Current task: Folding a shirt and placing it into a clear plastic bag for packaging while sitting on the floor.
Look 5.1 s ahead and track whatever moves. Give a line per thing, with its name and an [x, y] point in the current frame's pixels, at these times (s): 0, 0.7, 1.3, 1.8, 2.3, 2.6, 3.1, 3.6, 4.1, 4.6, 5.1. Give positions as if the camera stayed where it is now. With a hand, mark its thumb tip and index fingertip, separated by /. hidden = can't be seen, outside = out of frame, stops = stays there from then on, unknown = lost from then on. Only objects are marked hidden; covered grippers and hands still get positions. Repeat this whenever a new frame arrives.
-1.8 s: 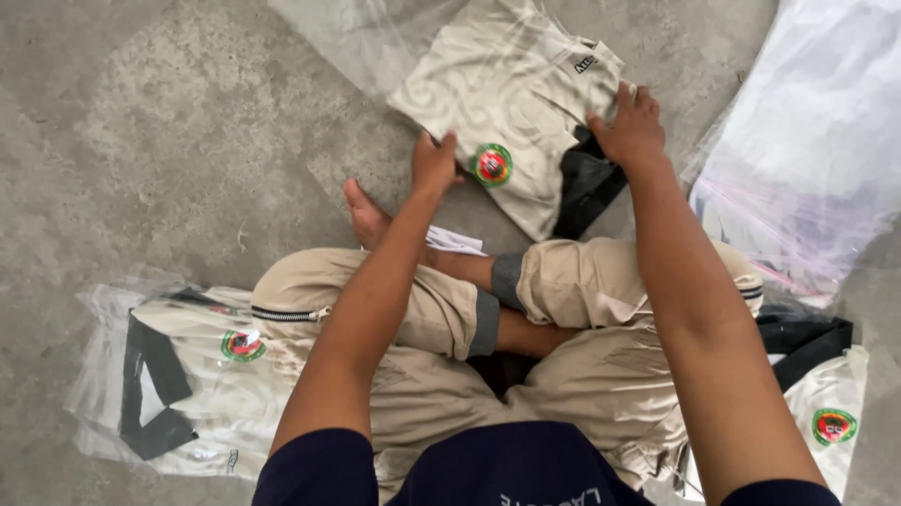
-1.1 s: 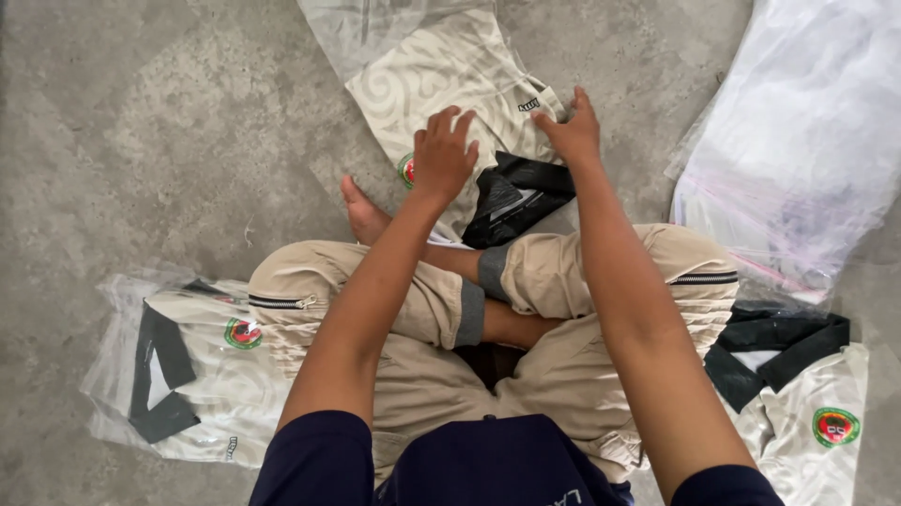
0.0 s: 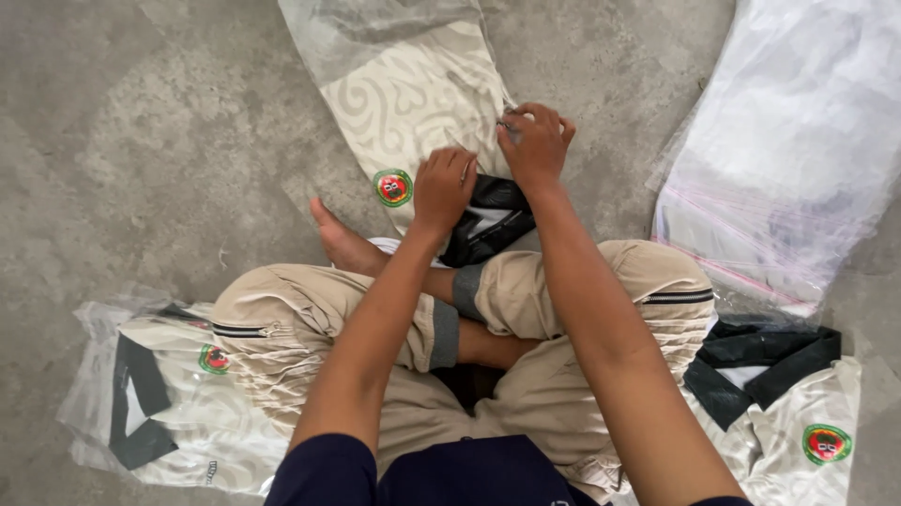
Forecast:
cream patterned polo shirt with dark collar: [434, 134] [434, 134] [434, 131] [436, 137] [429, 134] [431, 137] [429, 141] [422, 130] [400, 128] stops
clear plastic bag: [401, 73] [397, 71] [398, 68] [396, 69] [402, 82] [403, 90] [400, 88] [394, 83] [373, 88] [375, 80] [372, 74]
left hand: [472, 159]/[470, 153] [440, 183]/[404, 157] [438, 175]/[404, 141] [441, 182]/[415, 165] [382, 168]/[367, 166] [379, 174]/[360, 169] [361, 169]/[354, 172] [363, 169]/[364, 175] [362, 163]/[357, 172] stops
right hand: [501, 127]/[506, 120] [457, 181]/[458, 149] [463, 155]/[472, 127] [444, 175]/[456, 133] [438, 188]/[454, 184] [383, 262]/[386, 252] [416, 217]/[428, 173] [392, 188]/[415, 148] [449, 137]/[457, 105] [479, 140]/[511, 112] [496, 115]/[502, 114]

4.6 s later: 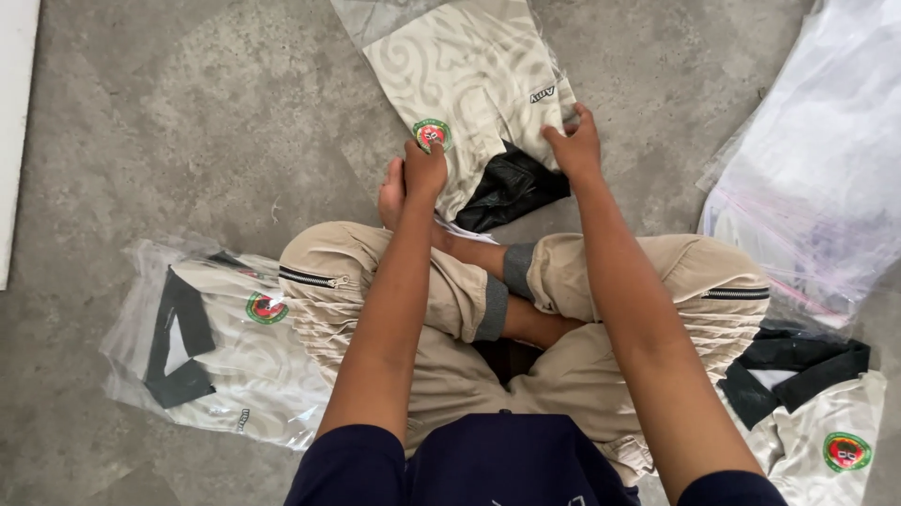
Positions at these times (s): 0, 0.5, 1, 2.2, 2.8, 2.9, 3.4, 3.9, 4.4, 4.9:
cream patterned polo shirt with dark collar: [473, 110] [476, 105] [492, 114] [494, 109] [491, 94] [490, 93] [480, 97] [482, 105] [484, 112] [506, 119]
clear plastic bag: [453, 59] [456, 51] [479, 61] [482, 56] [482, 54] [479, 54] [470, 50] [469, 53] [474, 66] [497, 65]
left hand: [435, 144]/[421, 146] [436, 140]/[424, 141] [496, 163]/[487, 146] [508, 163]/[503, 147] [491, 127]/[493, 118] [489, 125]/[493, 113] [436, 112]/[409, 110] [444, 131]/[421, 128] [446, 128]/[429, 132] [461, 141]/[443, 145]
right hand: [544, 128]/[577, 105] [568, 104]/[572, 105] [547, 143]/[543, 139] [505, 156]/[512, 118] [487, 156]/[499, 115] [486, 155]/[498, 117] [569, 103]/[588, 79] [572, 114]/[581, 97] [543, 148]/[563, 140] [576, 147]/[592, 151]

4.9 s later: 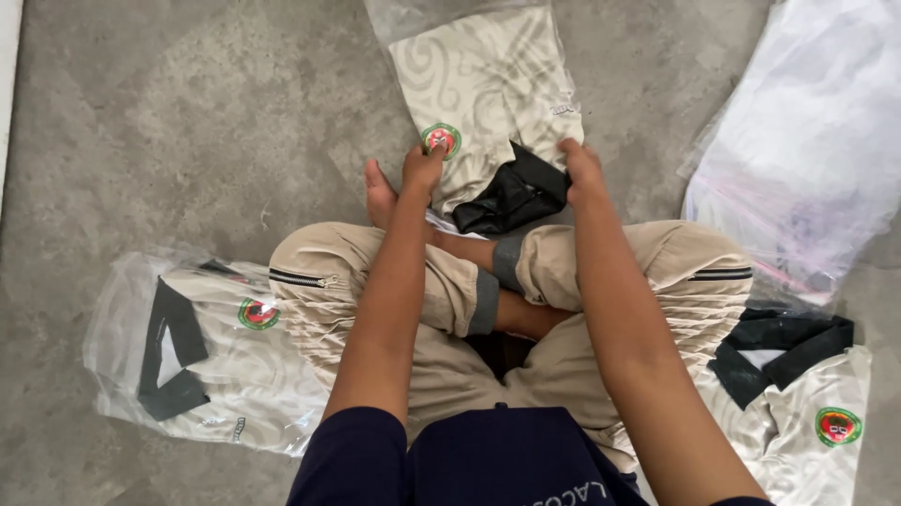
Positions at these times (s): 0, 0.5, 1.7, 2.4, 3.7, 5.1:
cream patterned polo shirt with dark collar: [487, 115] [483, 119] [481, 105] [472, 100] [475, 95] [459, 85]
clear plastic bag: [476, 63] [467, 61] [466, 62] [462, 59] [461, 56] [447, 61]
left hand: [445, 138]/[427, 144] [437, 145]/[412, 129] [513, 112]/[532, 91] [522, 131]/[533, 120] [433, 128]/[418, 133] [413, 133]/[403, 137]
right hand: [556, 139]/[573, 143] [566, 142]/[583, 131] [492, 186]/[502, 135] [459, 169]/[482, 134] [448, 163]/[460, 121] [511, 127]/[543, 99]

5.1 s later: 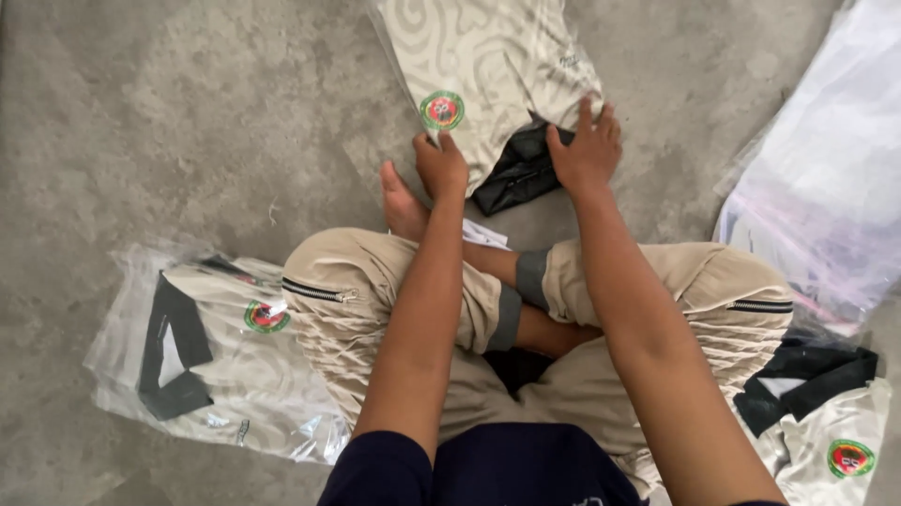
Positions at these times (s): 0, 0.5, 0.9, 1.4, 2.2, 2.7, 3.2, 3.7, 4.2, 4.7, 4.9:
cream patterned polo shirt with dark collar: [493, 82] [488, 89] [487, 89] [514, 101] [530, 84] [529, 87] [529, 79] [534, 25] [534, 21] [533, 43] [533, 49]
clear plastic bag: [481, 53] [479, 52] [479, 53] [513, 63] [531, 38] [528, 52] [529, 42] [535, 18] [533, 23] [533, 48] [533, 54]
left hand: [440, 131]/[427, 134] [535, 141]/[531, 105] [557, 117]/[563, 106] [592, 120]/[588, 118] [539, 102]/[534, 101] [545, 111]/[549, 97] [549, 123]/[549, 125] [556, 116]/[559, 107] [481, 101]/[451, 85] [452, 124]/[446, 121] [442, 137]/[445, 137]
right hand: [545, 131]/[582, 101] [569, 127]/[582, 118] [574, 113]/[570, 122] [595, 120]/[597, 130] [531, 131]/[538, 105] [508, 151]/[527, 125] [495, 113]/[512, 73] [494, 55]/[513, 10] [486, 76]/[511, 23] [513, 91]/[542, 49] [524, 110]/[554, 66]

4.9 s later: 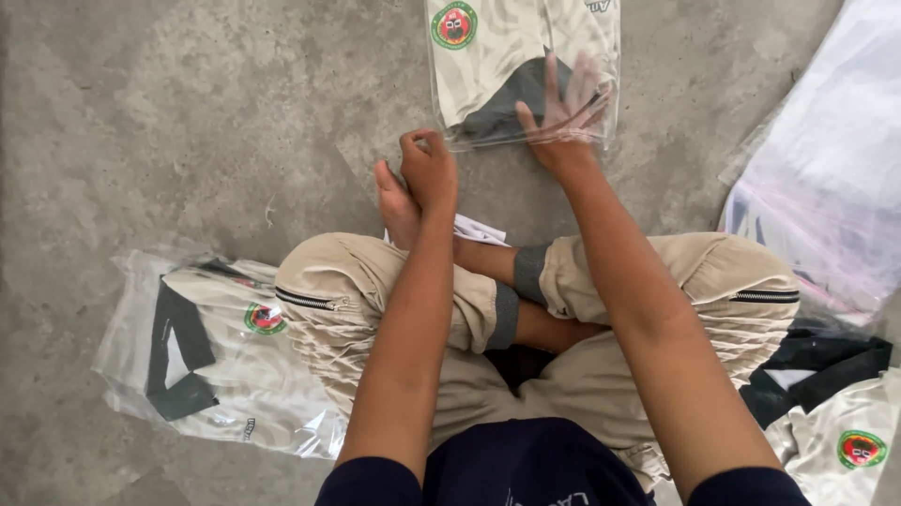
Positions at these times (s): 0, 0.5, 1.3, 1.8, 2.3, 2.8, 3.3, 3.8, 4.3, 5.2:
cream patterned polo shirt with dark collar: [524, 42] [537, 26] [544, 15] [536, 19] [540, 65] [542, 63] [544, 83] [547, 78] [553, 77] [571, 119]
clear plastic bag: [524, 48] [536, 30] [540, 14] [535, 23] [539, 69] [540, 76] [543, 89] [545, 90] [551, 84] [567, 125]
left hand: [434, 137]/[438, 135] [537, 168]/[530, 119] [519, 175]/[507, 177] [452, 138]/[450, 142] [459, 158]/[442, 158] [458, 165]/[452, 161] [480, 161]/[461, 162] [480, 166]/[448, 117] [572, 196]/[591, 138] [488, 128]/[503, 132]
right hand: [519, 105]/[548, 58] [548, 156]/[580, 97] [577, 142]/[574, 152] [612, 126]/[618, 117] [603, 156]/[622, 150] [617, 152]/[619, 147] [608, 154]/[610, 158] [601, 143]/[614, 137] [595, 146]/[589, 146] [674, 124]/[625, 118]

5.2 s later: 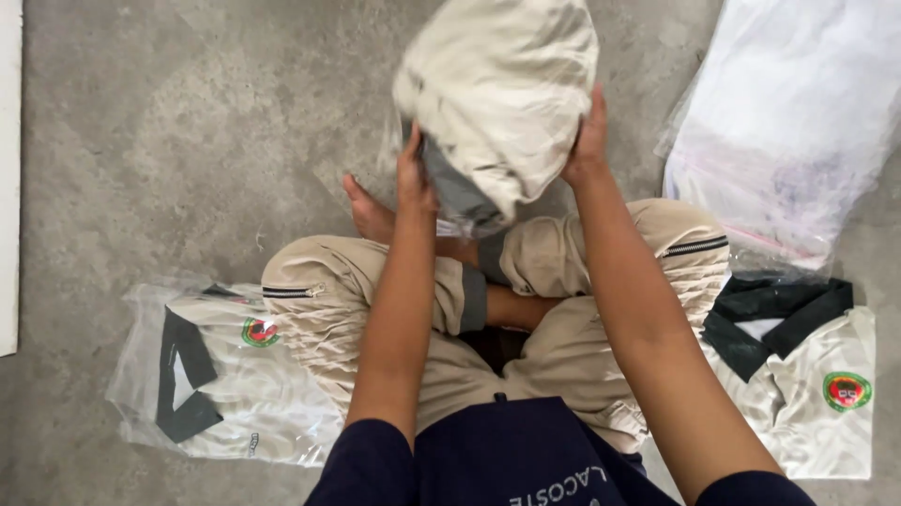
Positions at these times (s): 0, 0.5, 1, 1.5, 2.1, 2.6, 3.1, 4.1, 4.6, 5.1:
cream patterned polo shirt with dark collar: [496, 104] [502, 103] [496, 91] [492, 85] [494, 96] [496, 99] [495, 95] [498, 99] stops
left hand: [428, 122]/[443, 125] [433, 153]/[447, 161] [466, 163]/[461, 160] [495, 196]/[492, 156] [488, 179]/[476, 146] [485, 174]/[479, 140] [498, 175]/[491, 139] [491, 174]/[482, 145] [483, 167]/[470, 126] [462, 150]/[448, 162]
right hand: [586, 98]/[551, 102] [555, 107]/[575, 96] [550, 107]/[575, 77] [498, 184]/[504, 188] [486, 170]/[505, 158] [514, 148]/[515, 147] [499, 139]/[501, 134] [493, 157]/[510, 159] [504, 170]/[519, 136] [554, 147]/[558, 158]

